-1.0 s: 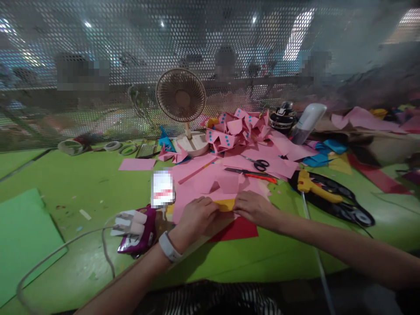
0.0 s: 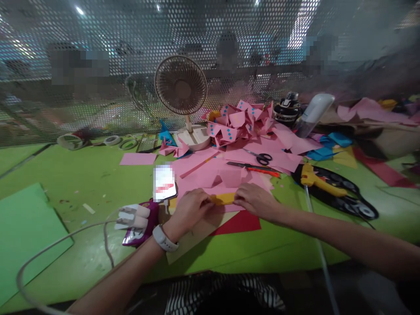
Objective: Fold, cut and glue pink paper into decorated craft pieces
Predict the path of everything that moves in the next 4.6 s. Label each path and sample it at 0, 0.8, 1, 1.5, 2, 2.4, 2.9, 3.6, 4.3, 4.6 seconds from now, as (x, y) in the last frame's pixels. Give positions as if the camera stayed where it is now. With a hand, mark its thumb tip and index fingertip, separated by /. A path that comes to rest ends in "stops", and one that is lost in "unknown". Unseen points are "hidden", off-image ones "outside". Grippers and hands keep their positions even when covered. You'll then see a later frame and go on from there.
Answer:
left hand: (213, 202)/(212, 204) (243, 235)/(235, 200) (249, 243)/(235, 201) (248, 242)/(234, 200) (247, 242)/(233, 201) (247, 239)/(233, 202) (245, 237)/(233, 202) (238, 241)/(224, 206) (224, 244)/(215, 206) (223, 243)/(215, 207)
right hand: (234, 202)/(236, 202) (236, 200)/(238, 202) (235, 201)/(237, 202) (234, 202)/(238, 202) (234, 201)/(238, 202) (236, 201)/(242, 201) (246, 205)/(244, 195) (248, 221)/(245, 197) (212, 208)/(225, 209) (236, 205)/(248, 207)

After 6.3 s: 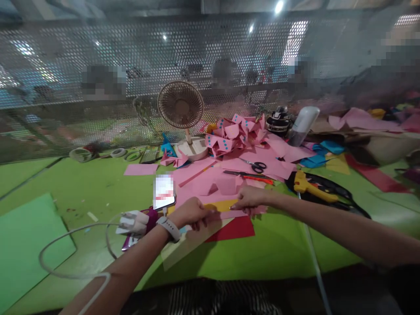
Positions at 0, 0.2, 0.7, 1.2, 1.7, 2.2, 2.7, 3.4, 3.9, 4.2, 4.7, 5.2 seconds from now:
orange utility knife: (251, 177) (251, 177) (251, 177) (248, 175) (257, 172) (266, 176) (282, 174) (246, 172) (263, 194) (270, 206) (269, 209) (269, 210)
folded pink paper piece: (220, 186) (220, 186) (220, 186) (220, 186) (220, 186) (220, 186) (220, 186) (214, 182) stops
left hand: (220, 213)/(206, 227) (225, 211)/(210, 226) (203, 212)/(189, 237) (238, 248)/(235, 213) unknown
right hand: (230, 210)/(244, 213) (230, 210)/(243, 213) (231, 211)/(243, 212) (245, 178)/(247, 174) (257, 174)/(257, 172) (270, 180)/(267, 174) (277, 177)/(274, 170) (232, 174)/(235, 164) (263, 196)/(256, 183) (270, 209)/(262, 198) (268, 213)/(258, 198) (268, 212)/(257, 203)

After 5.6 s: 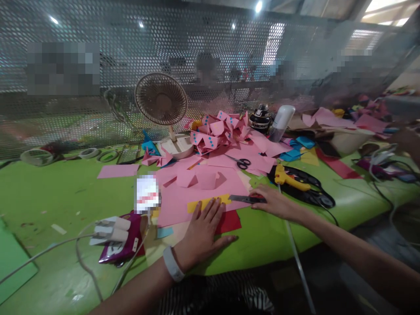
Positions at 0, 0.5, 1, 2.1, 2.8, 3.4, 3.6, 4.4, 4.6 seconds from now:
orange utility knife: (255, 200) (255, 205) (255, 206) (250, 210) (248, 211) (247, 210) (246, 211) (246, 214) (245, 214)
right hand: (252, 206)/(248, 197) (254, 205)/(243, 199) (256, 206)/(242, 200) (248, 210)/(234, 201) (246, 211)/(233, 202) (243, 212)/(230, 203) (241, 213)/(228, 204) (240, 215)/(227, 207) (240, 215)/(226, 208)

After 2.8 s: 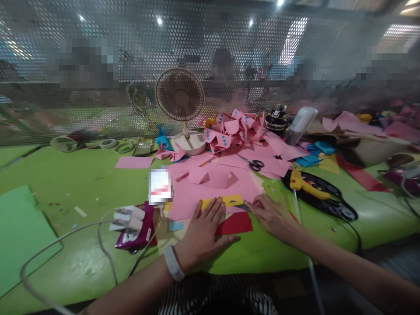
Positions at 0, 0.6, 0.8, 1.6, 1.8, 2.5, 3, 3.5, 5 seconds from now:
orange utility knife: (260, 213) (260, 212) (259, 213) (258, 216) (257, 216) (255, 216) (252, 217) (252, 217) (246, 216)
left hand: (234, 241)/(229, 207) (235, 241)/(229, 207) (235, 241)/(228, 206) (233, 240)/(228, 206) (226, 238)/(222, 205) (225, 243)/(220, 207) unknown
right hand: (258, 213)/(245, 203) (255, 214)/(242, 203) (253, 214)/(240, 204) (251, 216)/(239, 207) (252, 216)/(238, 207) (248, 216)/(235, 208) (245, 217)/(232, 208) (245, 217)/(233, 208) (239, 218)/(226, 209)

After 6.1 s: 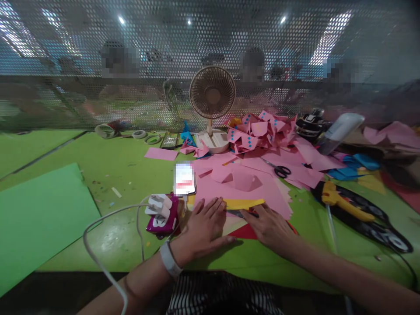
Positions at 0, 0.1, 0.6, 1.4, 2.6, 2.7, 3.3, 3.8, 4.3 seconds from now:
thin yellow paper strip: hidden hidden hidden hidden (234, 193) (233, 196) (226, 205) (222, 207) (221, 211)
orange utility knife: (261, 220) (261, 220) (259, 219) (261, 219) (279, 186) stops
black-handled scissors: (277, 169) (277, 169) (277, 169) (277, 169) (276, 166) (275, 167) (281, 168) (254, 201) (257, 208)
left hand: (233, 240)/(228, 203) (231, 234)/(227, 200) (228, 227)/(227, 200) (230, 231)/(229, 201) (242, 186)/(241, 188) (243, 186)/(241, 194) (238, 189)/(236, 199) (231, 192)/(229, 197) (233, 194)/(234, 197)
right hand: (254, 221)/(241, 210) (255, 221)/(242, 210) (253, 220)/(240, 210) (254, 221)/(240, 210) (279, 169)/(280, 166) (280, 171)/(281, 169) (284, 174)/(286, 175) (255, 206)/(260, 208) (254, 212)/(261, 215)

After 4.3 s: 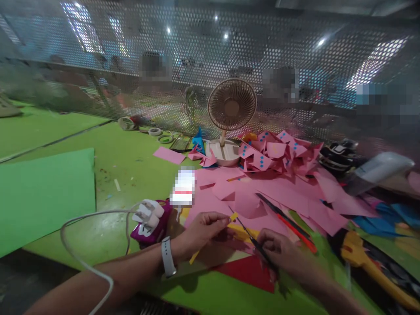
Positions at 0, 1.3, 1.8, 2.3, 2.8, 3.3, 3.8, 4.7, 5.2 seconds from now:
thin yellow paper strip: (214, 237) (220, 225) stops
right hand: (252, 248)/(259, 253) (256, 253)/(267, 257) (256, 257)/(266, 260) (256, 259)/(268, 260) (257, 253)/(266, 258) (256, 254)/(267, 258) (257, 252)/(268, 256) (255, 256)/(266, 260) (256, 252)/(266, 256)

